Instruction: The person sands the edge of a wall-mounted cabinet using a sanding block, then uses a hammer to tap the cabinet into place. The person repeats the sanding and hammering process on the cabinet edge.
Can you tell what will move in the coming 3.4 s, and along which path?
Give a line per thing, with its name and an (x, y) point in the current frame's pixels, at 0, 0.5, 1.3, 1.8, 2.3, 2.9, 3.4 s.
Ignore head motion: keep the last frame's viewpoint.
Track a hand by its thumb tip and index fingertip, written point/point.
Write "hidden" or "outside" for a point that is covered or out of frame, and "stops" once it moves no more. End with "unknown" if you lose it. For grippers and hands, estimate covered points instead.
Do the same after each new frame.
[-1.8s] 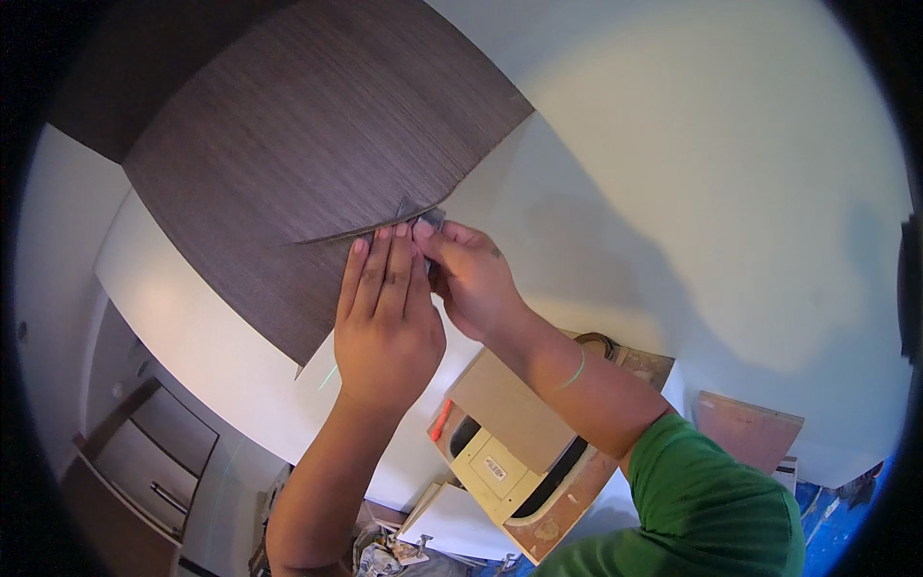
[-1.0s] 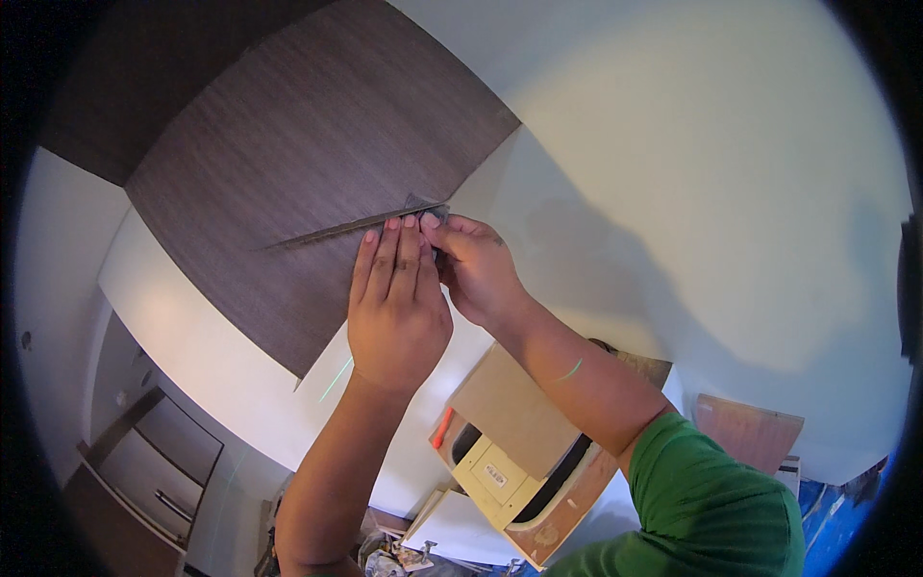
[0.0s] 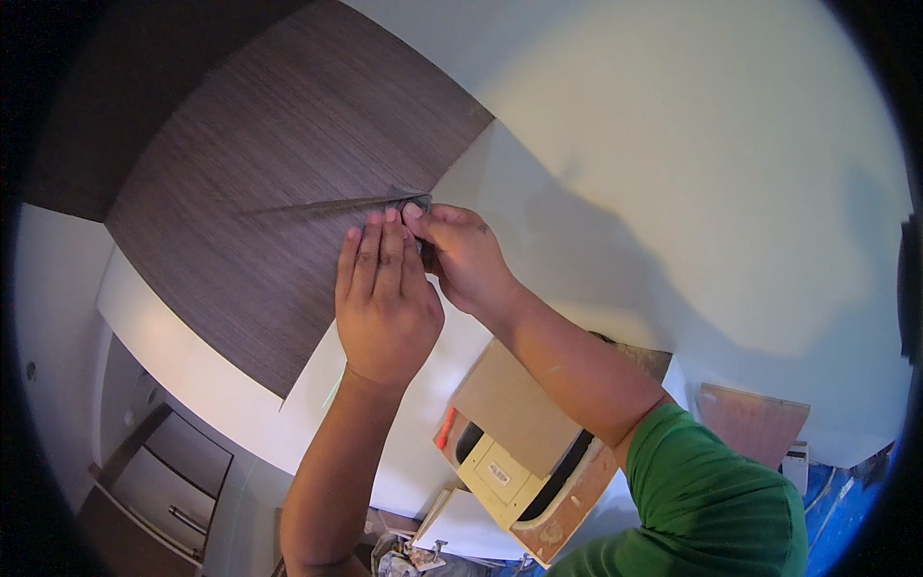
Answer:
black sanding block with white lettering: (418, 224) (434, 222) (432, 214) (433, 211) (441, 208) (518, 260) (655, 428)
left hand: (411, 270)/(404, 229) (426, 270)/(420, 238) (417, 271)/(418, 217) (412, 270)/(418, 217) (425, 267)/(429, 211) (430, 296)/(413, 234) (359, 276)/(345, 233)
right hand: (414, 208)/(411, 232) (430, 214)/(419, 231) (427, 201)/(424, 224) (428, 199)/(419, 221) (438, 198)/(431, 217) (523, 225)/(507, 231) (649, 397)/(642, 409)

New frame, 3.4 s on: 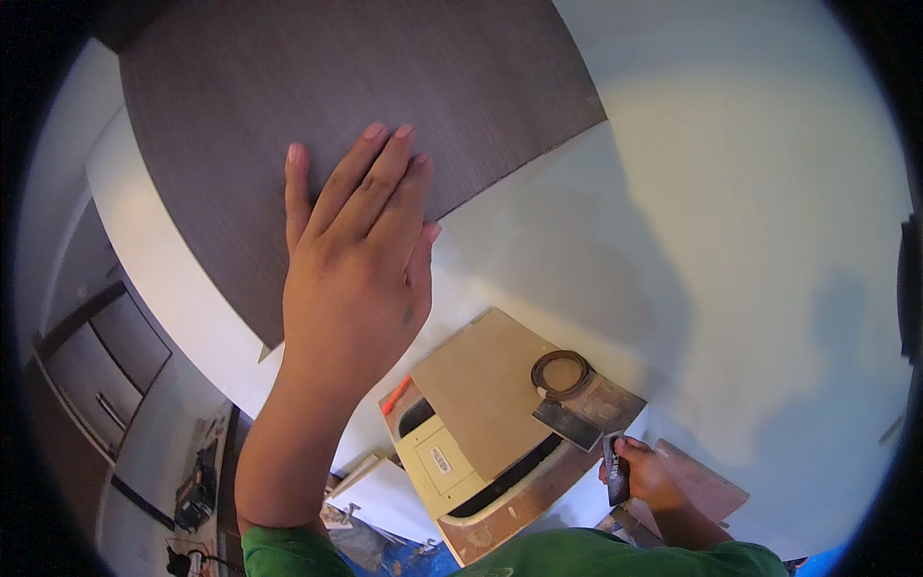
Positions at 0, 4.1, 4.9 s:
black sanding block with white lettering: (616, 469) (529, 486) (529, 486)
left hand: (414, 227)/(420, 169) (310, 377)/(273, 317) (233, 268)/(232, 230)

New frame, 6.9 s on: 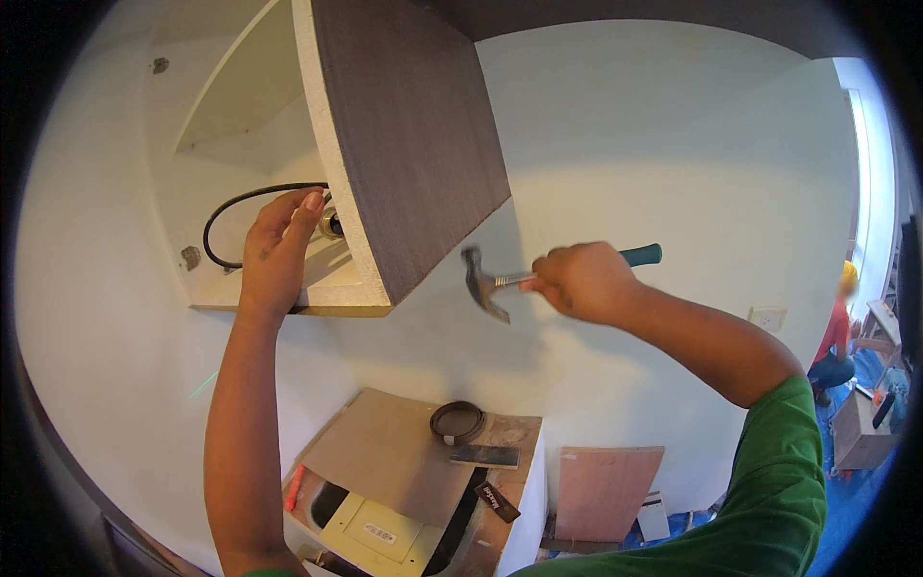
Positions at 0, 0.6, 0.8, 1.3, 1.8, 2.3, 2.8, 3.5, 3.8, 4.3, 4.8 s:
claw hammer with teal grip: (545, 274) (541, 268) (547, 332) hidden hidden hidden hidden outside hidden hidden hidden
left hand: (314, 196)/(320, 197) (323, 196)/(325, 196) (329, 200)/(329, 196) (344, 207)/(336, 196) (350, 212)/(340, 190) (349, 274)/(326, 231) (394, 298)/(369, 267) outside outside outside outside
right hand: (529, 285)/(555, 281) (531, 281)/(559, 277) (541, 345)/(566, 340) outside outside outside outside outside unknown

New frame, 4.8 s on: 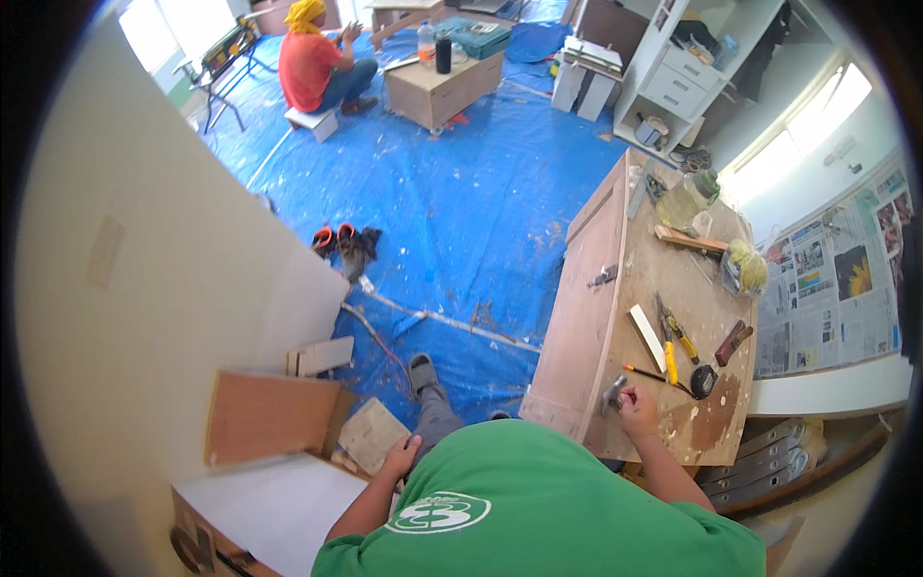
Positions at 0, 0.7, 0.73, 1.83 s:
left hand: (416, 438)/(410, 435) (399, 324)/(395, 332) (402, 315)/(398, 323) (468, 123)/(464, 134)
right hand: (622, 400)/(623, 396) (548, 346)/(548, 347) (550, 337)/(550, 337) (587, 209)/(588, 213)

